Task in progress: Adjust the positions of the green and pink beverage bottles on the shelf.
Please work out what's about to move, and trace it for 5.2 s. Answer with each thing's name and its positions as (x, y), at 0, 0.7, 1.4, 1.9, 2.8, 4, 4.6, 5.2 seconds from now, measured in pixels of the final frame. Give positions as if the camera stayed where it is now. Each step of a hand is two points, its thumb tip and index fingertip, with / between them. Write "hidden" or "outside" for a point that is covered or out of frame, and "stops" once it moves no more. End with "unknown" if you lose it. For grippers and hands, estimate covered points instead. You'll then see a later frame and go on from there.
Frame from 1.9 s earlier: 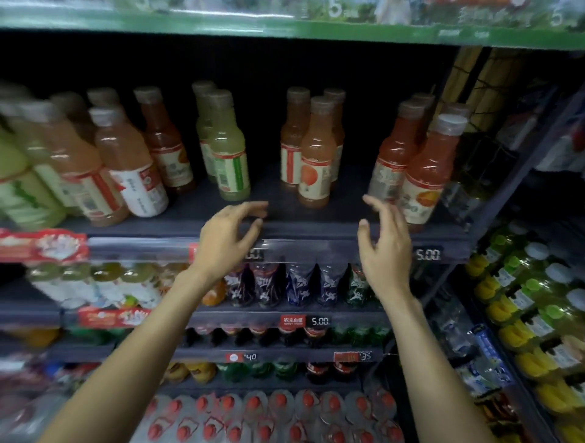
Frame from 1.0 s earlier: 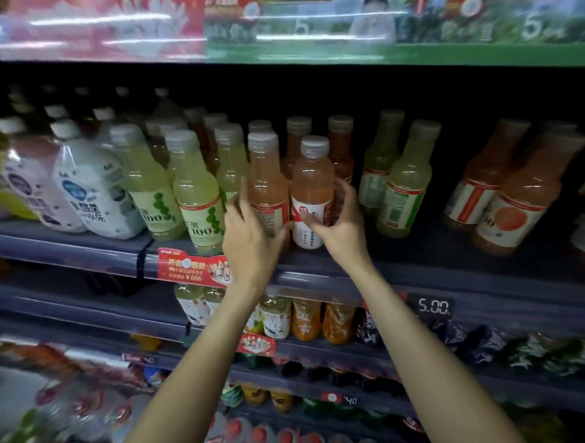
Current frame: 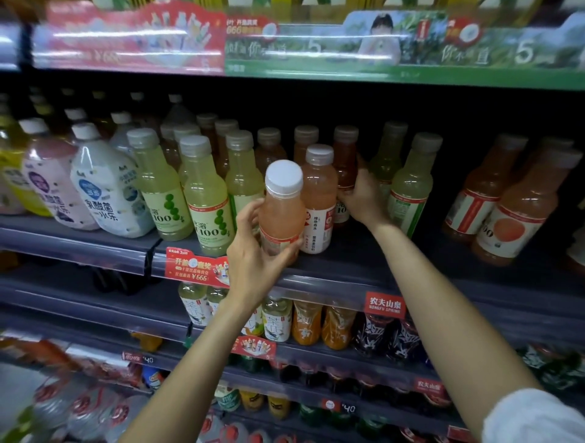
peach C100 juice bottle: (282, 210) (407, 213) (484, 206) (514, 202) (520, 206) (508, 213) stops
red C100 juice bottle: (345, 174) (519, 241) outside outside outside hidden hidden hidden
green C100 juice bottle: (207, 196) (207, 196) hidden hidden hidden (208, 187) (208, 200) (235, 192)
green C100 juice bottle: (244, 175) (244, 175) (244, 175) (244, 175) (244, 175) (244, 175) (243, 184) (324, 205)
left hand: (301, 237)/(261, 199) (428, 248)/(389, 193) (518, 229)/(472, 182) (545, 240)/(501, 186) (541, 252)/(518, 194) (229, 200)/(185, 168) (227, 212)/(183, 177) (256, 222)/(213, 172)
right hand: (326, 186)/(344, 160) (511, 239)/(574, 227) outside outside outside (301, 210)/(345, 170) (229, 184)/(260, 149) (305, 214)/(343, 180)

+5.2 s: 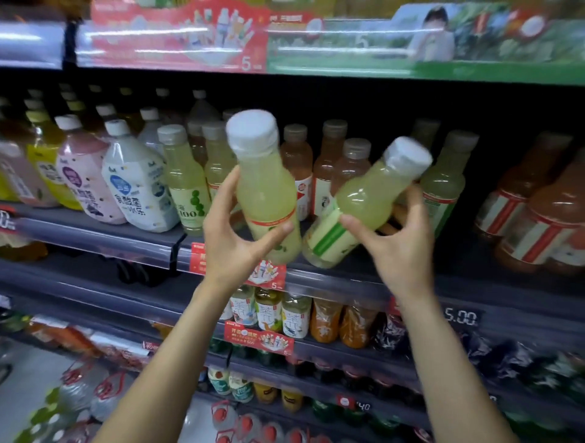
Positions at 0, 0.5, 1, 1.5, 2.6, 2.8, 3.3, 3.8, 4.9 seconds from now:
green C100 juice bottle: (267, 190) (404, 201) (404, 191) (419, 184) (412, 183) stops
green C100 juice bottle: (361, 206) (488, 219) (454, 207) (470, 206) (460, 198) stops
green C100 juice bottle: (186, 181) (186, 181) (186, 181) (186, 181) (192, 175) (191, 178) (212, 176) (388, 200) (392, 190)
green C100 juice bottle: (219, 164) (219, 164) (219, 164) (219, 164) (219, 164) (160, 162) (230, 185) (470, 224) (432, 211)
left hand: (291, 220)/(248, 170) (422, 222)/(392, 174) (416, 212)/(384, 165) (415, 217)/(399, 174) (208, 190)/(164, 149) (209, 191)/(165, 149) (233, 199)/(181, 141) (405, 226)/(376, 165) (382, 226)/(378, 173)
right hand: (341, 214)/(380, 180) (464, 218)/(518, 185) (431, 207)/(476, 174) (445, 218)/(505, 180) (222, 172)/(244, 141) (208, 178)/(235, 151) (266, 198)/(314, 170) (450, 219)/(512, 199) (420, 229)/(459, 210)

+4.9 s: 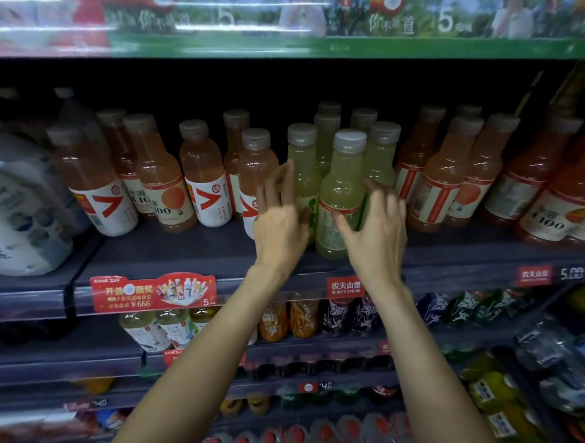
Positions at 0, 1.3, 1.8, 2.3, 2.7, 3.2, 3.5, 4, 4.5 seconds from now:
peach C100 juice bottle: (160, 175) (160, 176) (80, 205) (66, 204) (69, 201) (95, 187) (258, 205) (464, 196) (442, 192)
red C100 juice bottle: (125, 160) (125, 160) (125, 160) (137, 164) (143, 193) (167, 195) (347, 234) outside (566, 188)
left hand: (303, 215)/(288, 163) (177, 188)/(132, 144) (106, 208)/(31, 161) (88, 208)/(6, 162) (104, 221)/(4, 169) (115, 224)/(43, 171) (273, 253)/(239, 186) (515, 225)/(468, 178) (486, 213)/(441, 175)
right hand: (336, 212)/(366, 188) (187, 168)/(213, 138) (132, 175)/(136, 137) (125, 184)/(155, 141) (122, 219)/(170, 167) (141, 221)/(193, 182) (319, 257)/(371, 216) outside (536, 204)/outside

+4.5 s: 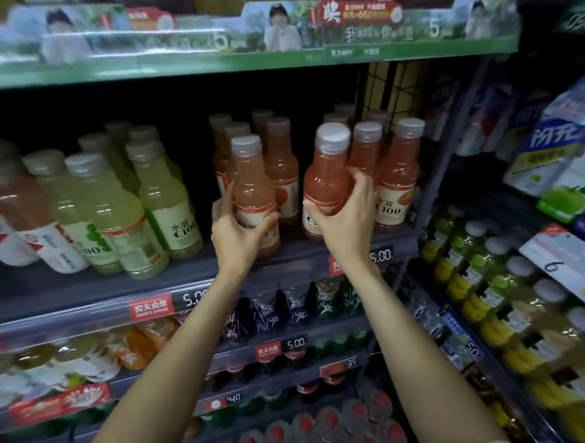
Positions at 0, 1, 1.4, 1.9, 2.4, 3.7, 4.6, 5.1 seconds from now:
pink vitamin water bottle: (38, 224) (38, 224) (38, 224) (38, 224) (39, 216) outside outside outside
peach C100 juice bottle: (255, 196) (240, 197) (245, 205) stops
peach C100 juice bottle: (10, 185) (10, 185) (10, 185) (10, 185) (10, 185) (10, 185) (10, 185) (17, 199)
left hand: (277, 213)/(234, 182) (256, 216)/(207, 182) (23, 278)/(40, 263) outside outside outside outside outside
right hand: (306, 200)/(346, 172) (278, 216)/(287, 193) (128, 258)/(117, 250) outside (1, 228)/(4, 168) outside outside (24, 226)/(2, 193)

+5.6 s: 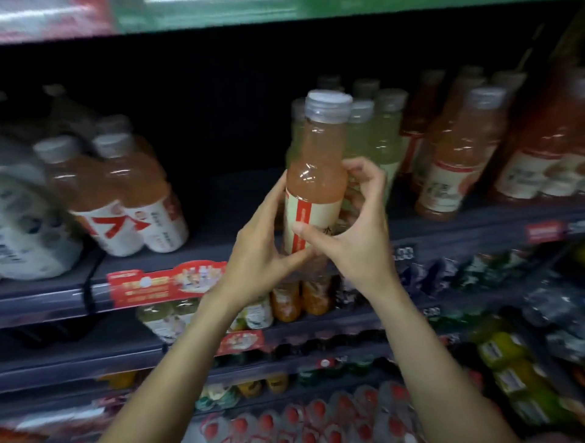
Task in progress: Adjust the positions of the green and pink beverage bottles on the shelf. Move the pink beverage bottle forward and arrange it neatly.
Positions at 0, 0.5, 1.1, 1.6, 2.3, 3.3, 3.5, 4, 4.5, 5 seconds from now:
pink vitamin water bottle: (146, 194) (146, 194) (146, 194) (146, 194) (146, 194) (172, 194) (172, 195) (169, 196) (176, 187) (176, 187)
pink vitamin water bottle: (123, 130) (123, 130) (123, 130) (123, 130) (123, 130) (123, 130) (123, 130) (123, 130) (134, 175) (130, 174)
pink vitamin water bottle: (91, 198) (91, 198) (91, 198) (91, 198) (91, 198) (117, 204) (113, 209) (105, 210) stops
peach C100 juice bottle: (315, 183) (569, 152) (506, 154) (499, 150) (505, 154) stops
left hand: (324, 240)/(291, 172) (528, 187)/(509, 131) (488, 176)/(448, 124) (462, 172)/(439, 119) (333, 231)/(334, 213) (90, 199)/(75, 165) (84, 207)/(69, 158) (97, 209)/(62, 168) (101, 209)/(57, 173) (99, 208)/(55, 172)
right hand: (295, 223)/(341, 166) (537, 183)/outside (484, 175)/(529, 142) (485, 187)/(520, 142) (373, 231)/(359, 226) (147, 210)/(164, 151) (150, 209)/(167, 149) (152, 189)/(169, 131) (128, 176)/(109, 141) (96, 148)/(92, 127)

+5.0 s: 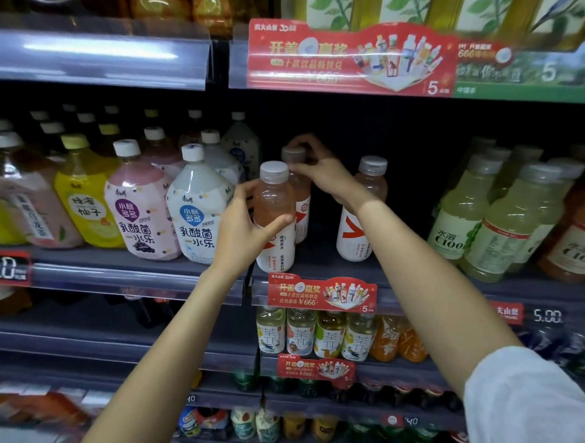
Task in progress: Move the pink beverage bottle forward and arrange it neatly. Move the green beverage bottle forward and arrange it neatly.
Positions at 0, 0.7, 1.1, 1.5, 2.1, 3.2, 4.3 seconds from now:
pink vitamin water bottle: (363, 210) (363, 210) (362, 210) (348, 214) (333, 220) stops
green C100 juice bottle: (462, 212) (462, 212) (462, 212) (462, 212) (462, 212) (457, 210) (397, 222)
pink vitamin water bottle: (296, 190) (284, 180) stops
left hand: (293, 214)/(260, 179) (291, 215)/(260, 178) (289, 242)/(245, 203) (288, 257)/(251, 215) (286, 256)/(252, 214) (469, 238)/(441, 197) (413, 250)/(371, 209)
right hand: (287, 166)/(287, 149) (285, 164)/(282, 148) (365, 217)/(386, 201) (330, 236)/(362, 198) (316, 244)/(343, 203) (511, 257)/(514, 235) (417, 244)/(419, 219)

